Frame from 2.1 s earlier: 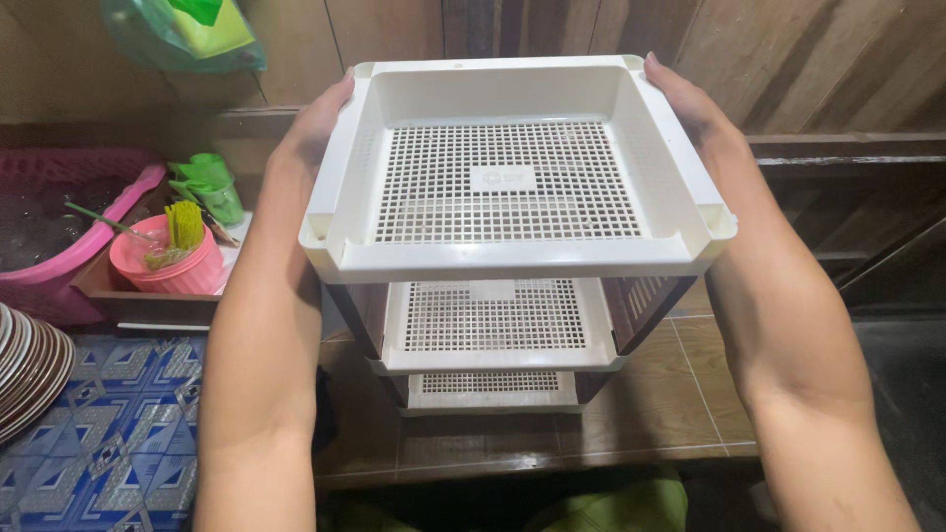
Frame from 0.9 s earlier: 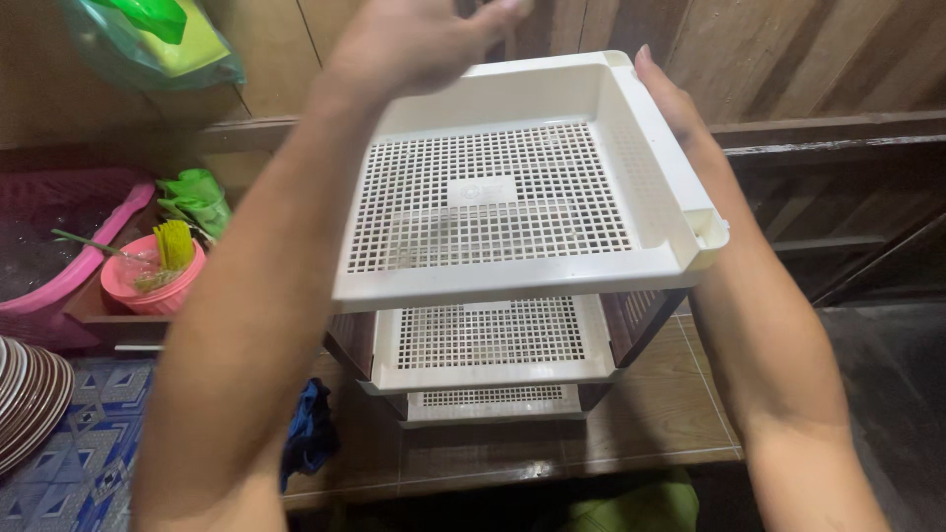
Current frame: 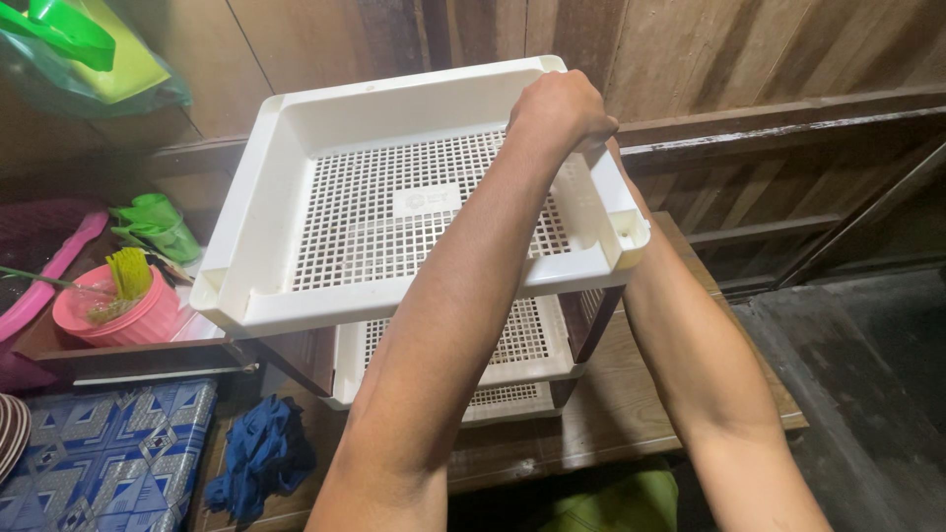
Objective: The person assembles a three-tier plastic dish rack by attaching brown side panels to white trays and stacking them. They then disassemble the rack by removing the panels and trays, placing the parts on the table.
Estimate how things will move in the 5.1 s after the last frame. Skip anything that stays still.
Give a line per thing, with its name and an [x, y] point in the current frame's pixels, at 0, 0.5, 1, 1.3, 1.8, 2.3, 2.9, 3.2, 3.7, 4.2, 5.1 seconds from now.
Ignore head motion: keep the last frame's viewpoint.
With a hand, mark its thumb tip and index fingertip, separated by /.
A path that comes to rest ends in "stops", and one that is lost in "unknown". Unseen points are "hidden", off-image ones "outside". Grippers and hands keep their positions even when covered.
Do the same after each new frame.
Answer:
white perforated plastic tray: [426, 197] [434, 194] [430, 190] [443, 181] [473, 167] [486, 162] [472, 172] [456, 170] [436, 183] [455, 189] [452, 188]
tiered plastic dish rack frame: [510, 340] [510, 340] [448, 345] [452, 336] [452, 320] [465, 319] [502, 353] [483, 358] [466, 373] [500, 379] [498, 379]
brown slotted side panel: [303, 359] [303, 359] [303, 349] [306, 321] [332, 245] [340, 238] hidden hidden hidden hidden hidden
left hand: [602, 128]/[578, 120] [468, 264]/[407, 184] [369, 394]/[347, 391] [356, 363]/[340, 357] [346, 294]/[332, 279] [548, 422]/[480, 370] [475, 419]/[451, 367] [418, 403]/[410, 369] [338, 381]/[310, 387] [595, 251]/[584, 201] [586, 262]/[567, 211]
right hand: [582, 110]/[556, 113] [573, 112]/[539, 119] [574, 123]/[533, 129] [606, 151]/[563, 155] [662, 174]/[630, 158] [649, 213]/[630, 204] [628, 271]/[611, 275] [589, 305]/[581, 302] [602, 280]/[603, 238] [603, 273]/[616, 230] [599, 277]/[608, 230]

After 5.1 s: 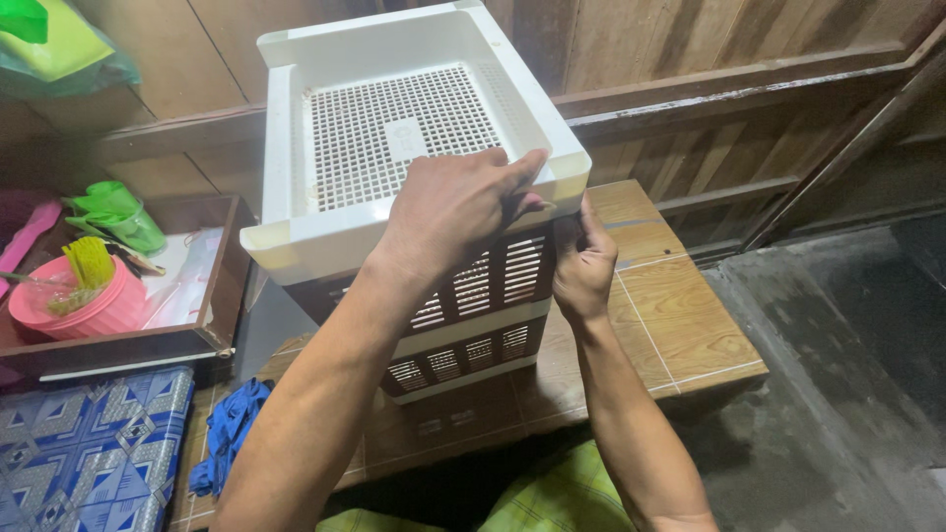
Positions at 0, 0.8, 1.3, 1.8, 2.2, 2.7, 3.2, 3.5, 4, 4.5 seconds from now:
tiered plastic dish rack frame: [466, 325] [432, 326] [436, 323] [443, 318] [443, 320] [434, 321] [403, 336] [389, 326] [407, 323] [401, 318]
left hand: [545, 203]/[526, 156] [281, 267]/[259, 216] [306, 321]/[290, 285] [342, 342]/[352, 316] [274, 306]/[270, 266] [239, 229]/[258, 204] [209, 250]/[225, 200] [186, 216]/[208, 173] [525, 354]/[412, 350] [498, 356]/[419, 334]
right hand: [560, 222]/[568, 177] [573, 201]/[564, 160] [568, 243]/[564, 202] [536, 294]/[538, 269] [533, 305]/[535, 283] [535, 304]/[535, 284] [507, 347]/[513, 322] [483, 346]/[497, 316] [518, 180]/[543, 152] [513, 183]/[538, 156]

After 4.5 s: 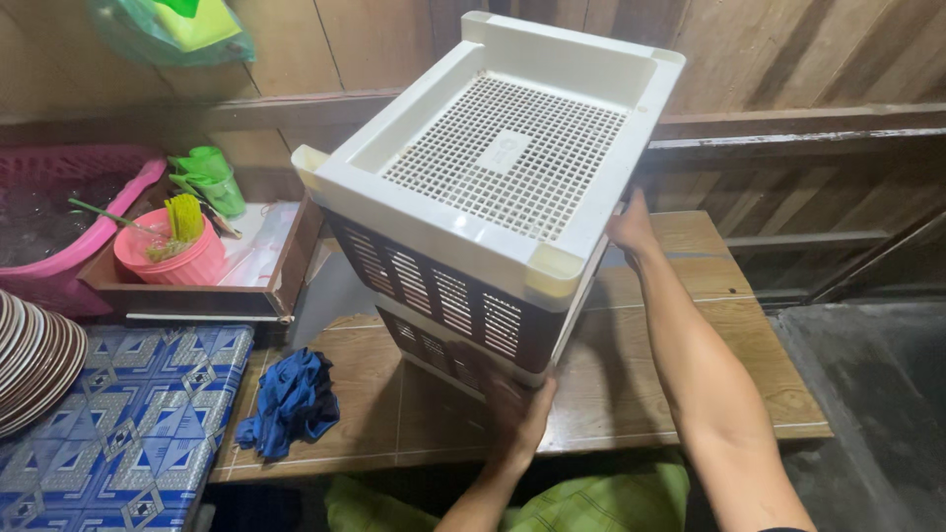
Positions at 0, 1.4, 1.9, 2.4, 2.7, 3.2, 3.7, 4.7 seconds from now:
white perforated plastic tray: [500, 152] [524, 144] stops
tiered plastic dish rack frame: [458, 322] [515, 296] stops
left hand: [553, 377]/[476, 341] [445, 316]/[421, 286] [430, 301]/[422, 282] [425, 287]/[415, 269] [427, 285]/[418, 268] [428, 295]/[412, 272] [434, 298]/[414, 269] [390, 140]/[403, 128]
right hand: [587, 206]/[615, 182] [623, 277]/[634, 267] [620, 292]/[632, 279] [621, 287]/[626, 272] [623, 289]/[628, 277] [624, 282]/[625, 268] [625, 279]/[629, 262] [673, 139]/[676, 136]

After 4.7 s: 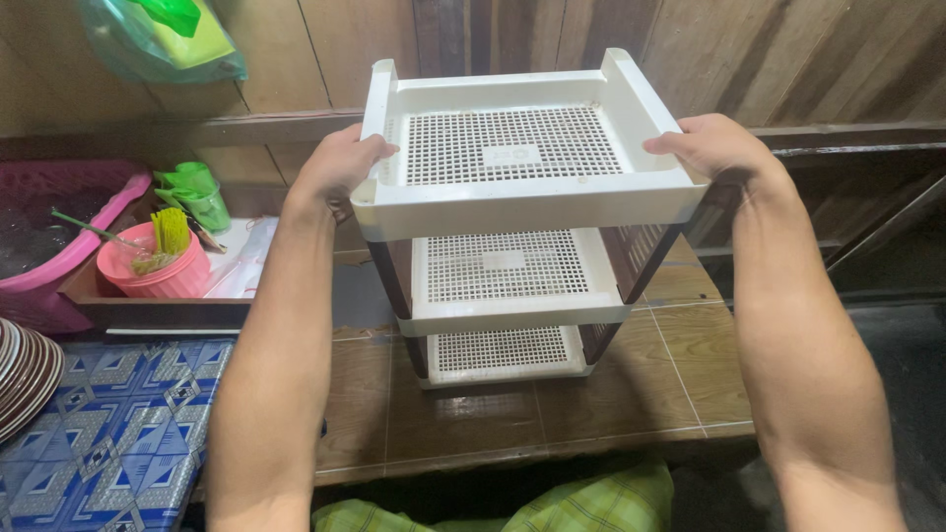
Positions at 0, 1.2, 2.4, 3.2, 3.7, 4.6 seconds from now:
left hand: [388, 149]/[400, 138] [388, 153]/[396, 154] [389, 143]/[393, 147] [404, 235]/[374, 192] [371, 270]/[369, 197] [393, 87]/[379, 104]
right hand: [651, 147]/[653, 145] [649, 137]/[654, 141] [640, 117]/[687, 115] [426, 226]/[354, 152] [426, 232]/[368, 146] [424, 221]/[419, 180]

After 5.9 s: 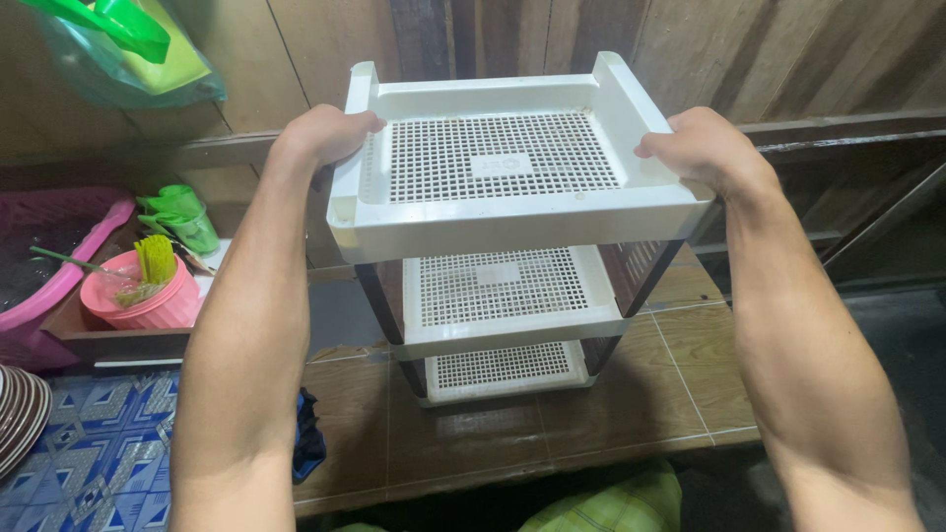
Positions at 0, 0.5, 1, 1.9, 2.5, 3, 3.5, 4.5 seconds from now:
white perforated plastic tray: [506, 163] [498, 152] [502, 132] [569, 104] [581, 126] [892, 226] [760, 311] [659, 343]
left hand: [374, 126]/[354, 144] [365, 104]/[355, 128] [395, 356]/[365, 309] [622, 373]/[545, 265] [445, 230]/[472, 189] [741, 309]/[711, 257] [704, 387]/[667, 357] [631, 396]/[600, 379]
right hand: [643, 151]/[653, 156] [646, 132]/[649, 134] [655, 125]/[656, 126] [759, 175]/[757, 162] [894, 217]/outside [936, 426]/[913, 373] [801, 406]/[847, 404] [695, 393]/[715, 396]

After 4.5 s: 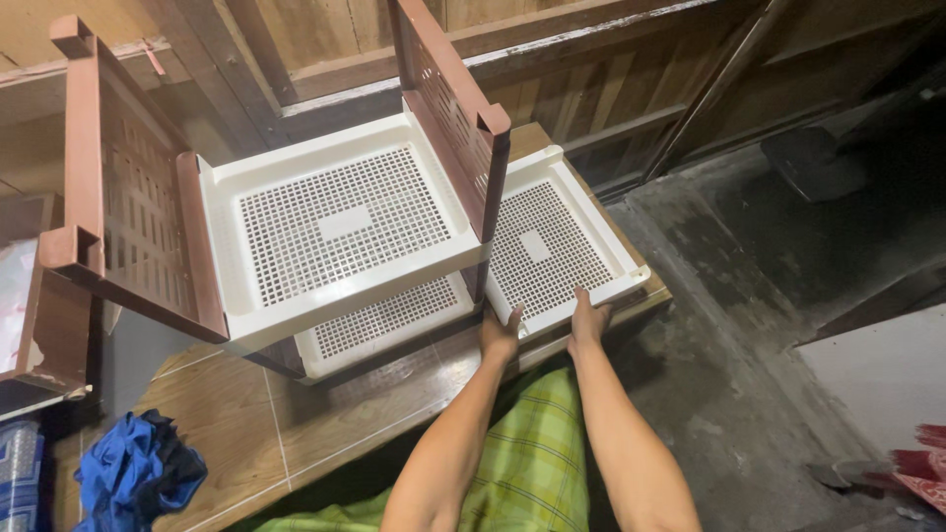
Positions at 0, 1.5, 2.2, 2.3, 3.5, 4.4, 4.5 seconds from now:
white perforated plastic tray: [540, 245] [514, 255] stops
tiered plastic dish rack frame: [347, 259] [340, 265] [305, 281] stops
brown slotted side panel: [448, 118] [448, 118] [448, 118] [448, 118] [448, 118] [390, 103] [392, 87]
left hand: [522, 304]/[493, 294] [259, 365]/[258, 371] [234, 386]/[202, 389] [230, 398]/[140, 432] [431, 276]/[364, 225] [443, 234]/[418, 184] [450, 229]/[407, 178]
right hand: [578, 285]/[596, 282] [465, 270]/[466, 249] [415, 289]/[420, 258] [420, 291]/[431, 235] [439, 179]/[439, 120] [378, 130]/[389, 94] [382, 121]/[389, 86]

